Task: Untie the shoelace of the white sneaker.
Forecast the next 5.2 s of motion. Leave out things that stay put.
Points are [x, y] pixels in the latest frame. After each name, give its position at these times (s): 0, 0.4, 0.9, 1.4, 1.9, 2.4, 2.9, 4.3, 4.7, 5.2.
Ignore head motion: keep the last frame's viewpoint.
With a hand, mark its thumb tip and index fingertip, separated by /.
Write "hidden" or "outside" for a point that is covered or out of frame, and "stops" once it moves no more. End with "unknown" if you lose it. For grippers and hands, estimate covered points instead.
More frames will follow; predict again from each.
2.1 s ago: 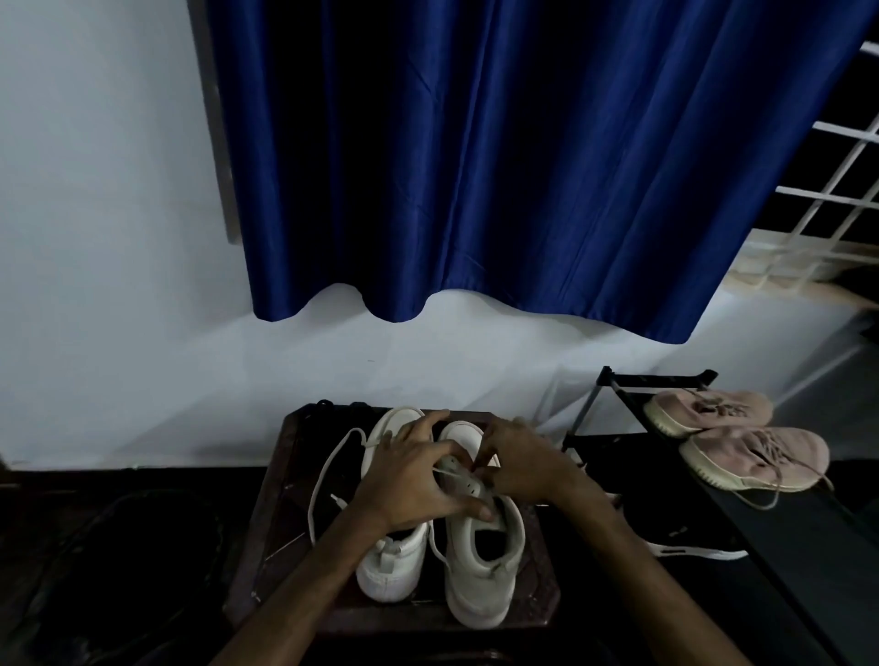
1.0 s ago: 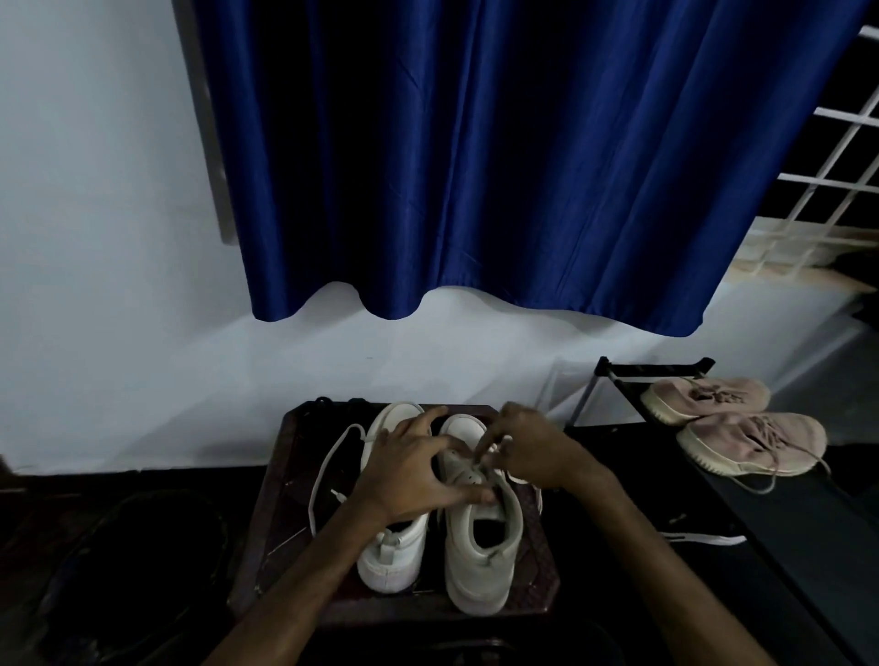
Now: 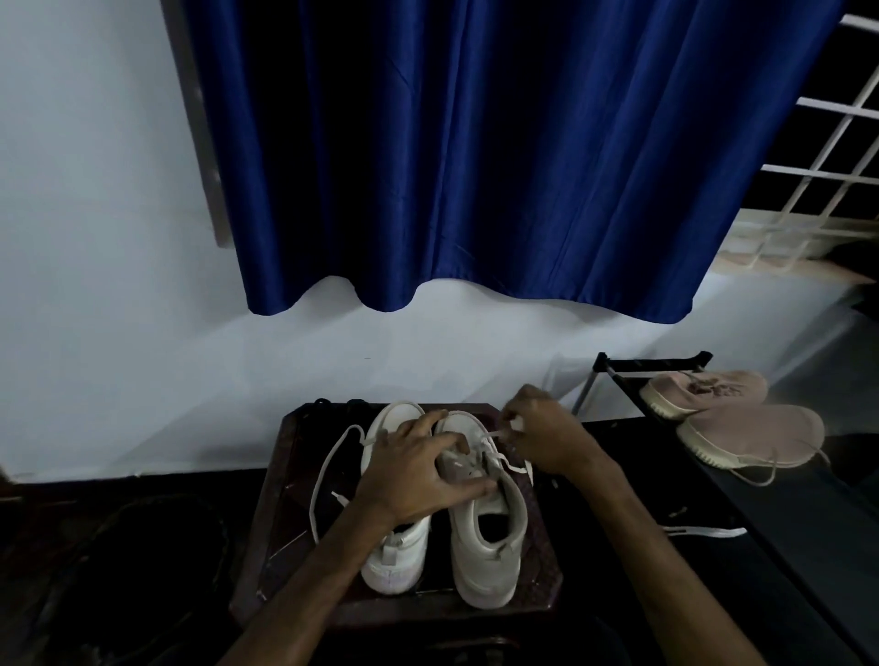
white shoelace: [503, 446] [475, 462] [550, 432] [499, 463] [556, 499] [496, 499] [489, 509] [514, 560] [498, 459] [522, 597]
left hand: [492, 485]/[467, 446] [482, 481]/[466, 445] [487, 482]/[461, 448] [450, 438]/[429, 458] [435, 364]/[436, 396] [449, 442]/[441, 404] [476, 446]/[484, 446] [475, 430]/[477, 433] [437, 408]/[446, 411] [475, 417]/[483, 418]
right hand: [503, 430]/[500, 426] [480, 462]/[466, 460] [548, 388]/[542, 400] [518, 478]/[530, 493] [570, 310]/[560, 328] [491, 452]/[489, 455] [507, 477]/[503, 466] [491, 456]/[516, 473] [513, 475]/[522, 474] [501, 468]/[515, 473]

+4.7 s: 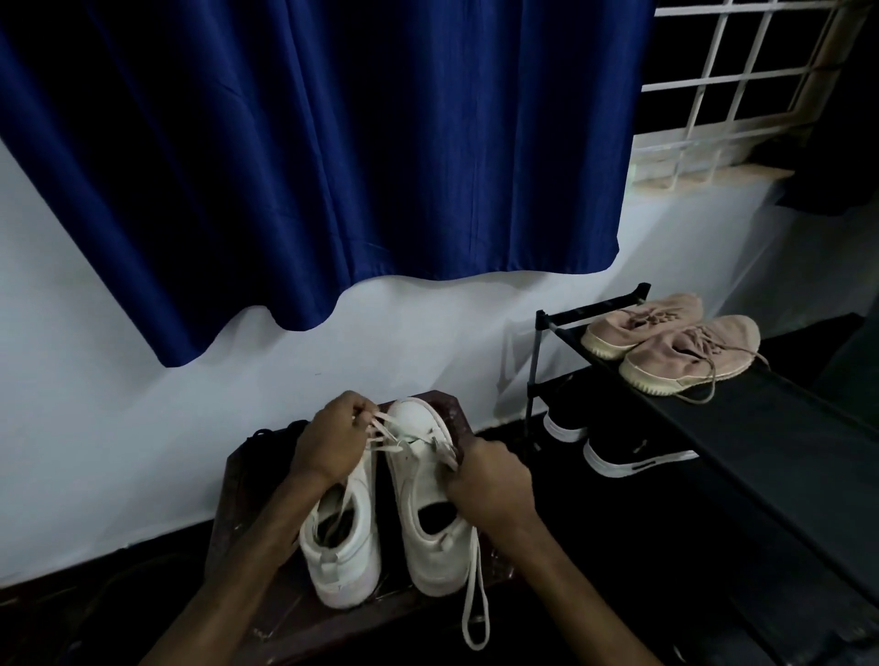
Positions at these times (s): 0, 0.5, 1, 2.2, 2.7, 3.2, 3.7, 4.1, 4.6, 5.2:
white shoelace: [437, 446] [477, 576] [434, 449] [367, 448] [302, 480] [300, 485] [298, 483] [292, 487] [305, 483] [430, 446]
white sneaker: [429, 501] [429, 503] [429, 506] [425, 503] [428, 506] [426, 507] [423, 511] stops
left hand: [364, 412]/[374, 413] [401, 411]/[410, 410] [425, 435]/[427, 426] [284, 383]/[301, 376] [414, 433]/[416, 431] [407, 438]/[411, 442] [407, 432]/[405, 428] [403, 452]/[411, 454] [398, 458]/[422, 453] [408, 441]/[410, 449]
right hand: [447, 460]/[460, 455] [434, 455]/[455, 456] [438, 459]/[455, 458] [435, 457]/[457, 455] [435, 459]/[455, 454] [431, 445]/[455, 431] [442, 452]/[441, 454] [416, 488]/[423, 476] [442, 459]/[441, 459] [459, 444]/[448, 445]

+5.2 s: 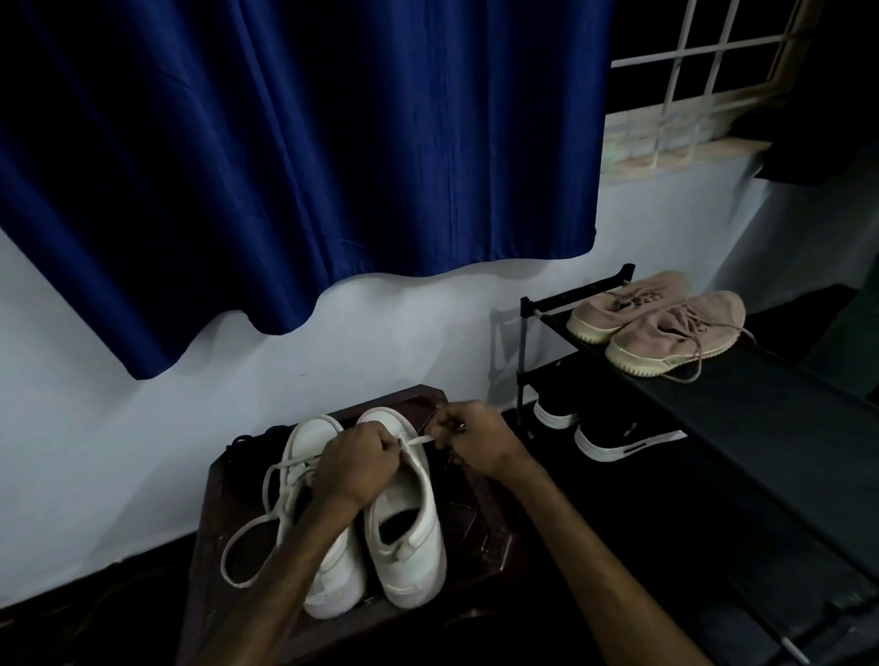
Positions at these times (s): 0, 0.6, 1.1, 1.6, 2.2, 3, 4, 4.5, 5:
white shoelace: [415, 441] [333, 447] [356, 452] [346, 455] [375, 448] [400, 436] [366, 454] [397, 439] [412, 417]
left hand: [391, 437]/[394, 446] [289, 393]/[298, 415] [357, 461]/[365, 460] [313, 445]/[308, 406] [357, 464]/[364, 445] [361, 467]/[360, 446] [360, 465]/[362, 440] [363, 464]/[363, 441] [353, 465]/[361, 444]
right hand: [445, 437]/[434, 439] [425, 435]/[454, 435] [390, 454]/[378, 450] [388, 447]/[393, 440] [407, 426]/[406, 431] [424, 391]/[421, 385] [382, 455]/[369, 460] [407, 407]/[404, 397] [438, 382]/[445, 374]

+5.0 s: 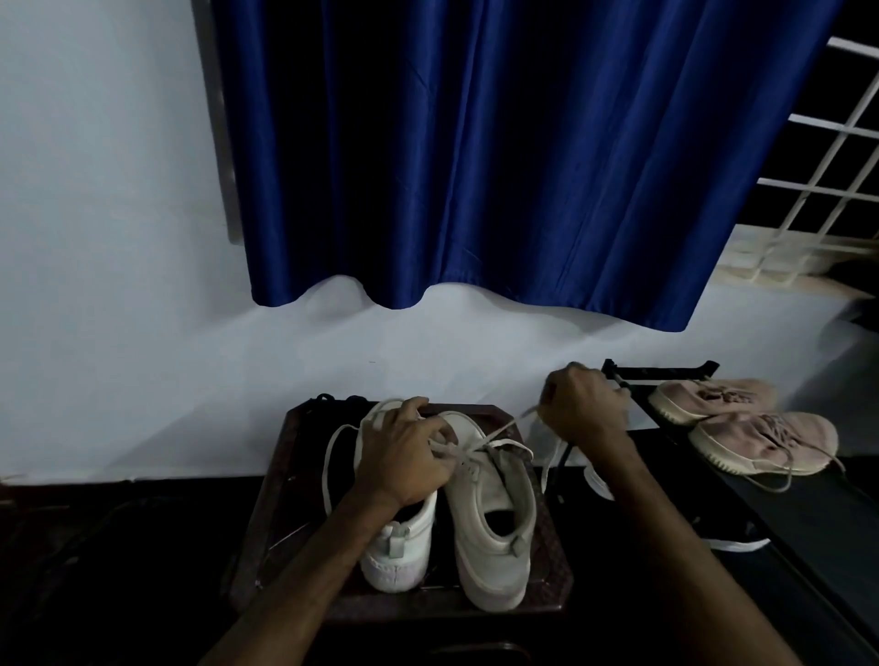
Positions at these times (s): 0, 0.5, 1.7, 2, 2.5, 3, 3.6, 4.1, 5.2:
white shoelace: [503, 430] [458, 452] [490, 447] [495, 440] [518, 465] [479, 453] [438, 412] [488, 451] [489, 450]
left hand: [442, 453]/[448, 438] [446, 460]/[452, 437] [465, 453]/[475, 439] [497, 429]/[513, 415] [473, 441]/[472, 435] [457, 426]/[467, 418] [398, 364]/[405, 355] [474, 425]/[476, 419] [485, 451]/[485, 442]
right hand: [540, 404]/[546, 399] [475, 440]/[472, 443] [514, 436]/[516, 451] [499, 441]/[505, 450] [507, 421]/[503, 432] [493, 475]/[496, 469] [514, 480]/[507, 477] [519, 477]/[508, 472] [510, 475]/[505, 480]

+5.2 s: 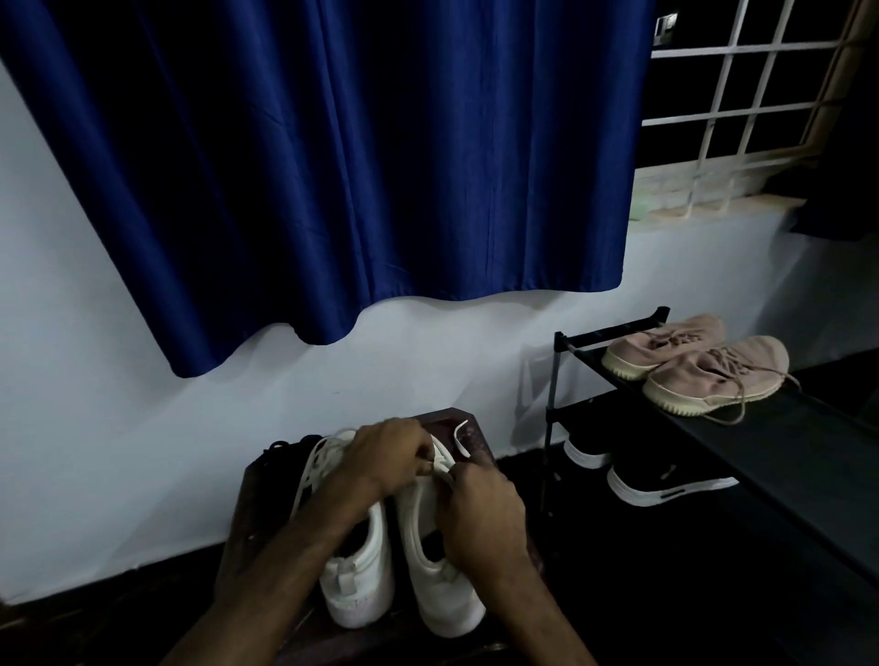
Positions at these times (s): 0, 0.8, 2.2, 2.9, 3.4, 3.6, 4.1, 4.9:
white shoelace: [437, 459] [318, 452] [388, 463] [431, 411] [408, 434] [415, 431] [398, 454] [400, 458]
white sneaker: [435, 538] [436, 540] [445, 535] [455, 532] stops
left hand: [432, 461]/[433, 451] [436, 464]/[435, 448] [421, 486]/[384, 452] [429, 489]/[401, 453] [434, 500]/[430, 469] [436, 504]/[422, 468] [433, 502]/[389, 421] [436, 503]/[396, 424]
right hand: [450, 481]/[451, 486] [456, 478]/[453, 482] [406, 456]/[401, 456] [475, 365]/[472, 360] [436, 465]/[427, 461] [448, 440]/[447, 441] [437, 465]/[420, 460] [434, 467]/[426, 465]

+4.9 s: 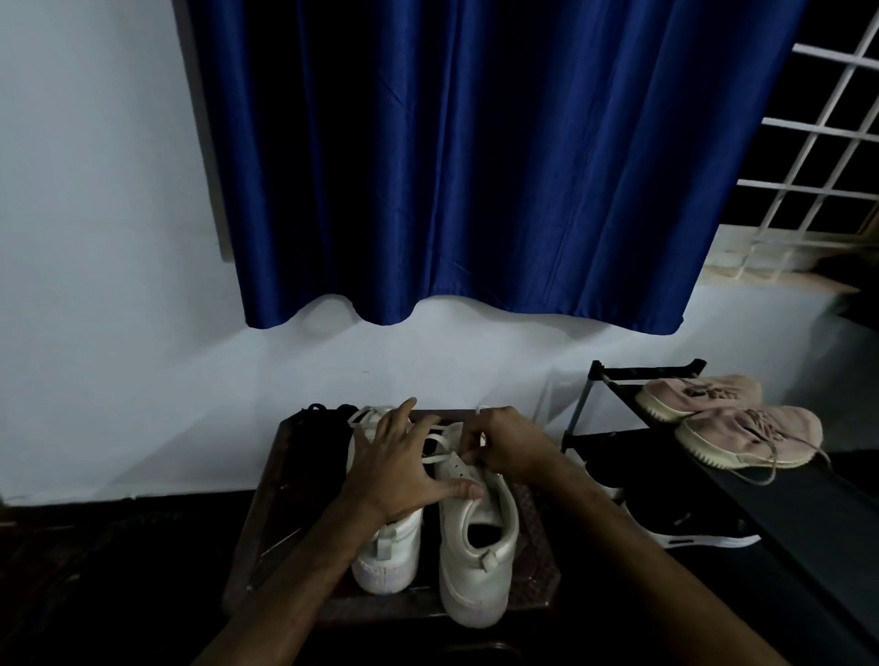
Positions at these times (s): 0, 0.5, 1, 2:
white shoelace: [439, 442] [439, 456] [487, 435] [470, 425]
left hand: [481, 490]/[441, 410] [481, 491]/[444, 418] [480, 496]/[459, 435] [431, 422]/[430, 404]
right hand: [471, 458]/[464, 455] [470, 449]/[460, 438] [527, 418]/[527, 408] [509, 431]/[504, 431]

